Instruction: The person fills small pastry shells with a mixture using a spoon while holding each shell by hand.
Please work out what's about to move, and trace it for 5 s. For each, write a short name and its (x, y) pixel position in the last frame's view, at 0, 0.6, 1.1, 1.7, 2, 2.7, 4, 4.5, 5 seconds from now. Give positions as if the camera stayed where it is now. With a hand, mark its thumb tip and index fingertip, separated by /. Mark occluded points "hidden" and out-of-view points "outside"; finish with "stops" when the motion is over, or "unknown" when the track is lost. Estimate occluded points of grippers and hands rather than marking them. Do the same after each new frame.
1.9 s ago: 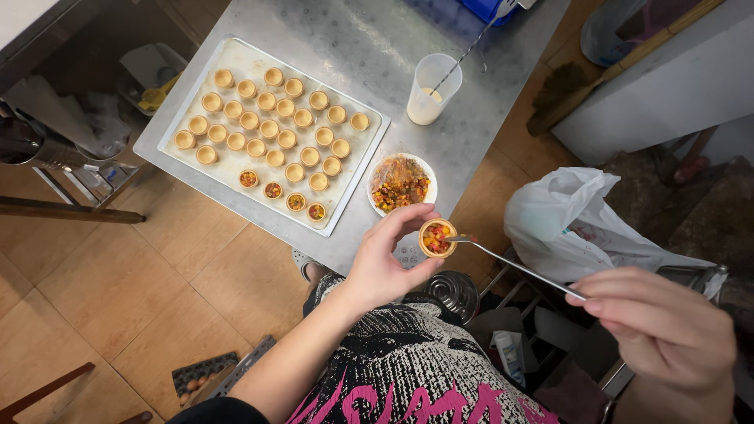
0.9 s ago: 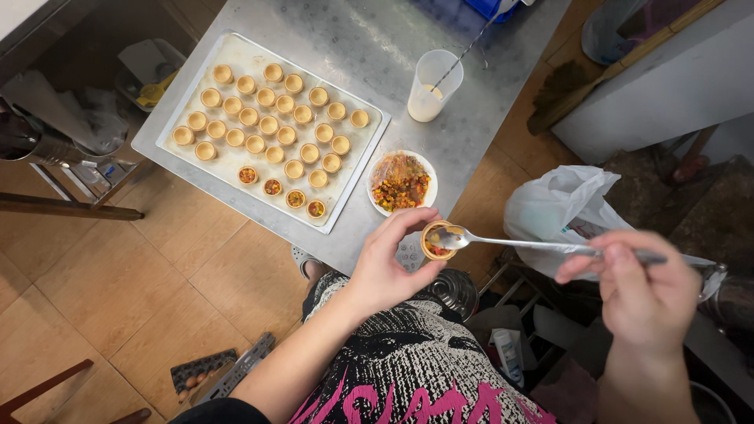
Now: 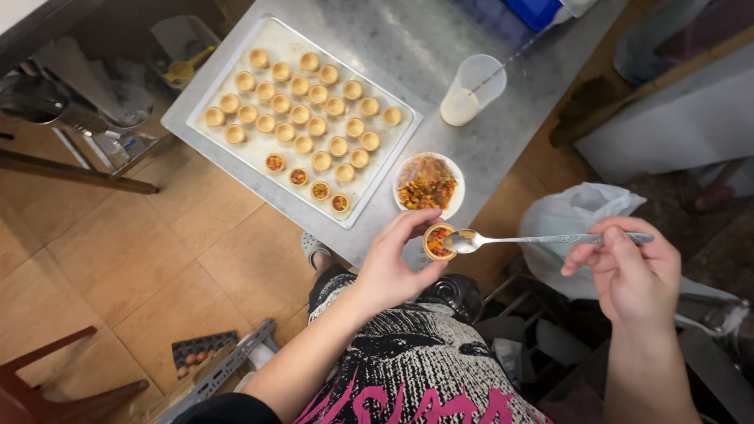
long metal spoon: (547, 239) (549, 268) (497, 278) (455, 280) (455, 281) (386, 233) (370, 241) (377, 230) (437, 224)
small filled pastry shell: (441, 241) (291, 168) (234, 128) (201, 93) stops
small filled pastry shell: (275, 163) (275, 163) (275, 163) (252, 162) (247, 159) (349, 170) (384, 185) (340, 189) (346, 168)
left hand: (443, 261)/(438, 211) (317, 188)/(297, 167) (278, 179)/(267, 157) (277, 194)/(256, 163) (271, 189)/(249, 162) (351, 207)/(347, 157) (356, 206)/(362, 167) (338, 211)/(323, 179) (355, 202)/(345, 160)
right hand: (616, 233)/(597, 236) (607, 281)/(594, 283) (544, 309)/(530, 303) (500, 312)/(485, 308) (498, 304)/(483, 303) (419, 274)/(410, 265) (394, 265)/(391, 263) (409, 254)/(400, 250) (460, 280)/(453, 269)

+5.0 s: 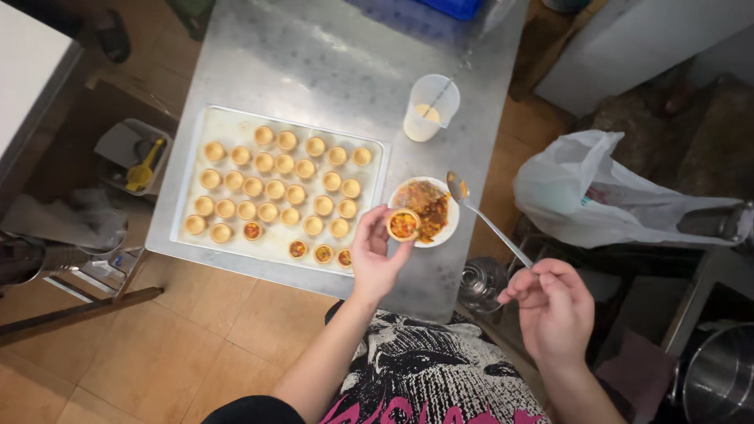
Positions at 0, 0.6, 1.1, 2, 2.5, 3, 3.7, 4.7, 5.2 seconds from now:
long metal spoon: (497, 231) (454, 257) (448, 256) (470, 251) (435, 270) (389, 270) (375, 254) (407, 270) (415, 260)
small filled pastry shell: (403, 225) (329, 187) (327, 185) (300, 238) (254, 235) (200, 250) stops
small filled pastry shell: (298, 249) (298, 249) (298, 249) (298, 249) (298, 249) (298, 249) (298, 249) (291, 248) (322, 239)
left hand: (412, 241)/(387, 207) (382, 216)/(352, 175) (388, 221)/(362, 179) (334, 244)/(312, 224) (293, 246)/(276, 227) (292, 270)/(281, 254) (275, 276)/(264, 259) (299, 259)/(292, 230) (336, 254)/(315, 215)
right hand: (544, 275)/(533, 268) (489, 302)/(477, 296) (486, 305)/(472, 298) (509, 275)/(498, 271) (468, 295)/(457, 291) (419, 282)/(410, 280) (400, 261)/(392, 259) (437, 287)/(429, 282) (474, 313)/(452, 291)

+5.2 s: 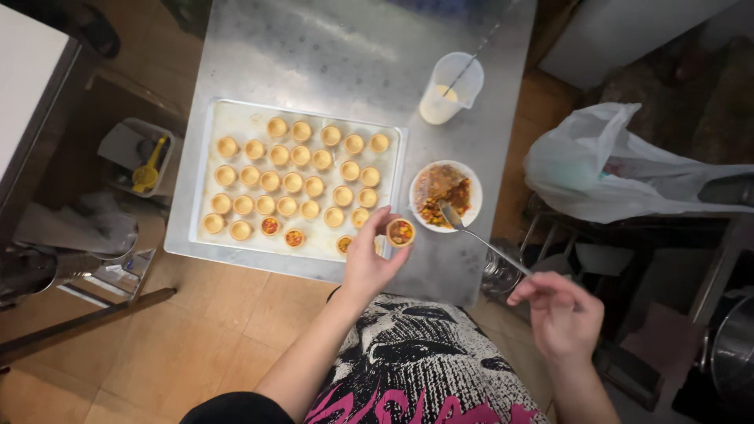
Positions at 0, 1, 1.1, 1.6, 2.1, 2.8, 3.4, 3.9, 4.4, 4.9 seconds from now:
long metal spoon: (495, 250) (479, 267) (479, 263) (489, 242) (493, 242) (502, 270) (492, 272) (447, 262) (448, 239) (444, 243)
small filled pastry shell: (401, 232) (437, 231) (441, 229) hidden hidden (456, 215) (445, 226) (415, 221) (424, 205) hidden
left hand: (409, 246)/(388, 208) (442, 246)/(434, 200) (444, 243)/(439, 197) (456, 216)/(466, 182) (460, 209)/(469, 188) (454, 232)/(453, 194) (444, 241)/(446, 203) (416, 234)/(421, 195) (422, 213)/(426, 187) (427, 217)/(416, 209)
right hand: (566, 301)/(536, 279) (521, 310)/(502, 288) (524, 301)/(500, 283) (543, 271)/(511, 262) (547, 273)/(515, 264) (538, 325)/(522, 297) (531, 332)/(518, 305) (481, 310)/(463, 290) (495, 268)/(465, 258) (491, 271)/(462, 262)

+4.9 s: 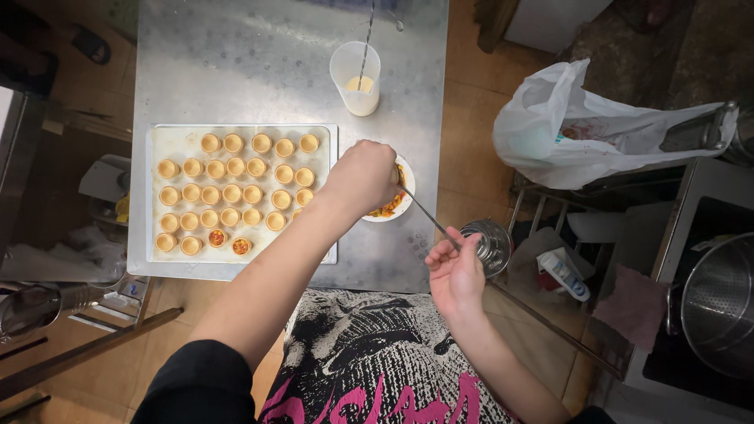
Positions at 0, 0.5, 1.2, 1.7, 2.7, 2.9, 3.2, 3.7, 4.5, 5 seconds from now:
long metal spoon: (428, 214) (427, 215) (432, 218) (447, 225) (551, 220) (584, 217) (612, 191) (627, 189) (550, 193) (513, 210)
small filled pastry shell: hidden hidden hidden (409, 179) (398, 218) (427, 218) (460, 212) (348, 214) stops
left hand: (394, 187)/(382, 180) (389, 192)/(375, 182) (394, 192)/(380, 184) (405, 194)/(403, 159) (396, 229)/(382, 212) (429, 229)/(419, 209) (472, 221)/(467, 206) (537, 233)/(526, 236) (429, 236)/(416, 229) (354, 231)/(337, 206)
right hand: (479, 237)/(449, 231) (478, 234)/(449, 229) (482, 237)/(452, 232) (485, 258)/(469, 251) (608, 243)/(581, 242) (644, 243)/(612, 241) (681, 211)/(644, 210) (681, 188)/(655, 203) (601, 191)/(567, 191) (560, 212)/(531, 210)

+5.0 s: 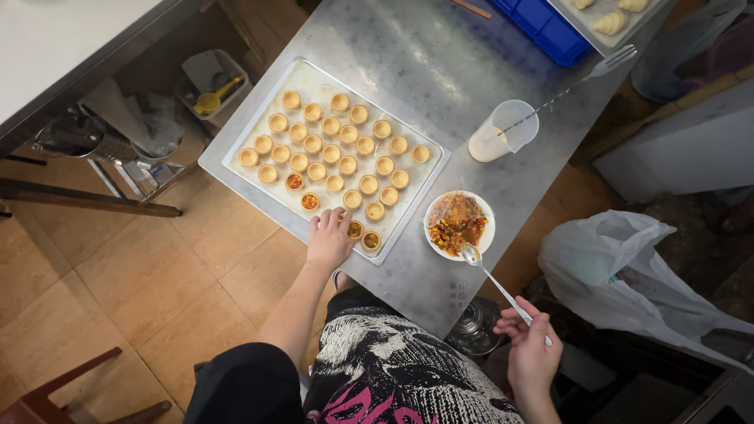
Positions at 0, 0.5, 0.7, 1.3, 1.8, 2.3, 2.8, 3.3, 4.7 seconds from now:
long metal spoon: (504, 293) (487, 304) (489, 309) (529, 320) (590, 333) (582, 321) (463, 305) (417, 286) (437, 278)
small filled pastry shell: (353, 230) (361, 229) (385, 232) (475, 266) (510, 270) (508, 263) (436, 251) (390, 238) (420, 242)
left hand: (352, 243)/(349, 213) (360, 242)/(361, 217) (385, 246)/(387, 220) (476, 281)/(481, 250) (510, 284)/(511, 254) (504, 278)/(501, 246) (433, 267)/(433, 234) (391, 253)/(393, 221) (415, 254)/(420, 227)
right hand: (545, 314)/(519, 300) (521, 335)/(498, 316) (520, 339)/(501, 327) (539, 361)/(535, 336) (611, 369)/(599, 347) (600, 354)/(591, 337) (461, 335)/(467, 319) (421, 316)/(421, 300) (466, 308)/(448, 291)

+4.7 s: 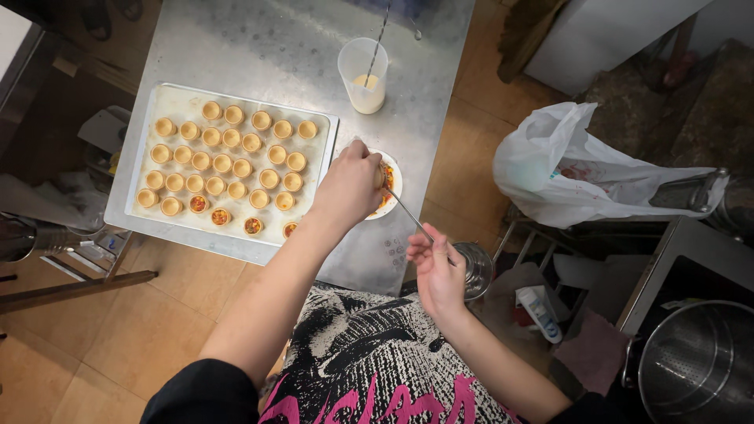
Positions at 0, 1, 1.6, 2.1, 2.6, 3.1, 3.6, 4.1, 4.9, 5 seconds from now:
long metal spoon: (410, 216) (433, 231) (499, 223) (496, 229) (473, 249) (393, 245) (409, 240) (408, 226) stops
small filled pastry shell: (379, 177) (391, 180) (338, 214) (325, 213) (302, 227) (265, 248) stops
small filled pastry shell: (290, 230) (290, 230) (290, 230) (290, 230) (314, 209) (308, 184) (341, 182) (359, 190) (369, 188) (369, 187)
left hand: (379, 192)/(378, 163) (398, 199)/(391, 165) (348, 221)/(332, 203) (336, 225)/(317, 203) (332, 226)/(321, 204) (349, 210)/(336, 173) (373, 208)/(365, 166) (373, 206)/(363, 169) (375, 207)/(367, 181) (375, 207)/(367, 181)
right hand: (442, 238)/(424, 227) (445, 262)/(444, 248) (519, 248)/(512, 233) (517, 253)/(510, 239) (490, 272)/(483, 257) (407, 280)/(406, 263) (421, 269)/(418, 253) (442, 248)/(425, 238) stops

